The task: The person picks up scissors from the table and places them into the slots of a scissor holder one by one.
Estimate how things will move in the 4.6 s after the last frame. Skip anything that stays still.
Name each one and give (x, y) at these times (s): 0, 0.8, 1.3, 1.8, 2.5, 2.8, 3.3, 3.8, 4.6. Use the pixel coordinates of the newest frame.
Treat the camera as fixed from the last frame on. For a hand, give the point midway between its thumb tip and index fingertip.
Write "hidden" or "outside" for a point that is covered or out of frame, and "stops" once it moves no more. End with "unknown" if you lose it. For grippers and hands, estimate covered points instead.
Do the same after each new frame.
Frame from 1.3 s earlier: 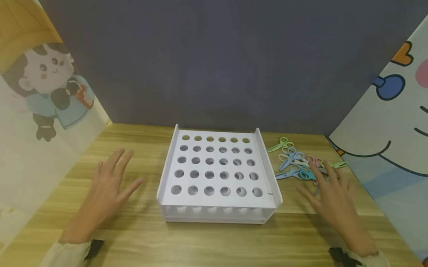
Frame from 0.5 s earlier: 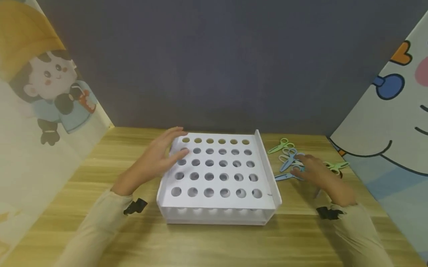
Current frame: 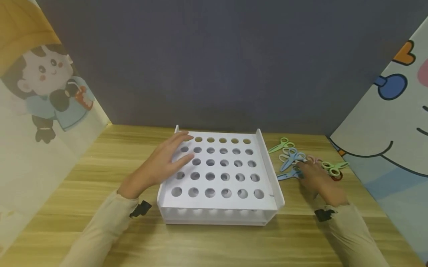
teal scissors: (300, 174) (304, 163) (304, 155) (300, 150) (290, 140) (287, 131) (279, 121) (262, 126) (250, 136)
right hand: (302, 174) (302, 164) (303, 155) (300, 148) (291, 137) (288, 130) (282, 118) (265, 124) (254, 133)

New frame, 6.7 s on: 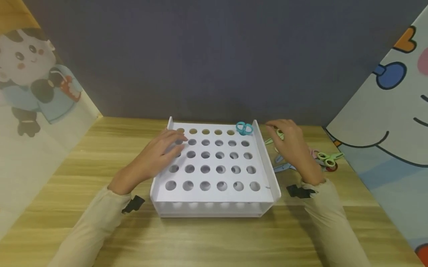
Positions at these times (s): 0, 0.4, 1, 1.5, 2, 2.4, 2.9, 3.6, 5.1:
light blue scissors: (284, 153) (284, 153) (284, 153) (283, 153) (284, 152) (284, 150) (285, 144) (283, 139) (277, 120)
right hand: (269, 127) (284, 131) (290, 142) (287, 147) (287, 146) (292, 141) (295, 135) (292, 131) (289, 112)

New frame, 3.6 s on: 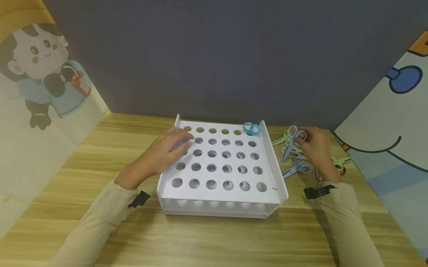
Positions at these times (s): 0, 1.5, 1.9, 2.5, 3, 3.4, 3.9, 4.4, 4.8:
light blue scissors: (292, 141) (288, 121) (270, 113) (242, 111) (230, 118) (227, 125) (226, 129) stops
right hand: (300, 133) (299, 114) (281, 105) (253, 103) (237, 113) (234, 121) (235, 125) (252, 120) (271, 119)

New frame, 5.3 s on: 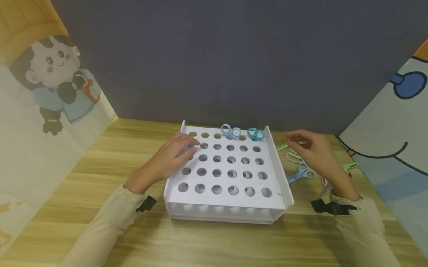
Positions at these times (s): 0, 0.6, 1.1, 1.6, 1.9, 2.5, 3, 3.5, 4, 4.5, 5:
light blue scissors: (300, 174) (300, 174) (300, 173) (300, 173) (300, 172) (300, 173) (300, 174) (299, 162) (299, 152) (301, 148) (297, 143)
right hand: (290, 139) (301, 158) (308, 168) (308, 173) (308, 175) (310, 172) (309, 175) (306, 164) (308, 153) (311, 143) (309, 139)

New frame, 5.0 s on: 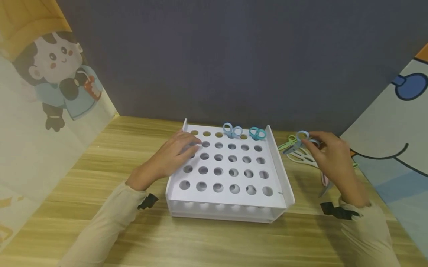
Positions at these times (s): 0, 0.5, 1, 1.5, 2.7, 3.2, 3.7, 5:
light blue scissors: (299, 142) (298, 132) (281, 122) (254, 115) (206, 124) (207, 130) stops
right hand: (310, 139) (311, 128) (292, 117) (263, 108) (207, 121) (211, 124) (223, 121) (298, 140)

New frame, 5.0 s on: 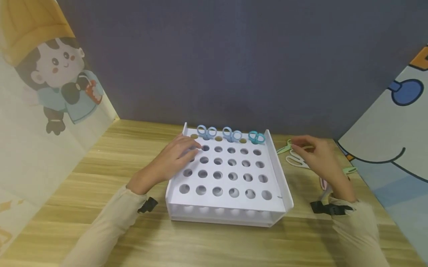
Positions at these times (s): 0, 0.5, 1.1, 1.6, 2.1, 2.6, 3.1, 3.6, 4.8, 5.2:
large white scissors: (299, 162) (299, 162) (294, 160) (293, 160) (296, 157) (303, 148) (305, 141) (312, 132) (290, 136) (267, 142)
right hand: (295, 144) (295, 158) (295, 163) (294, 164) (296, 159) (301, 144) (307, 136) (321, 125) (297, 132) (271, 148)

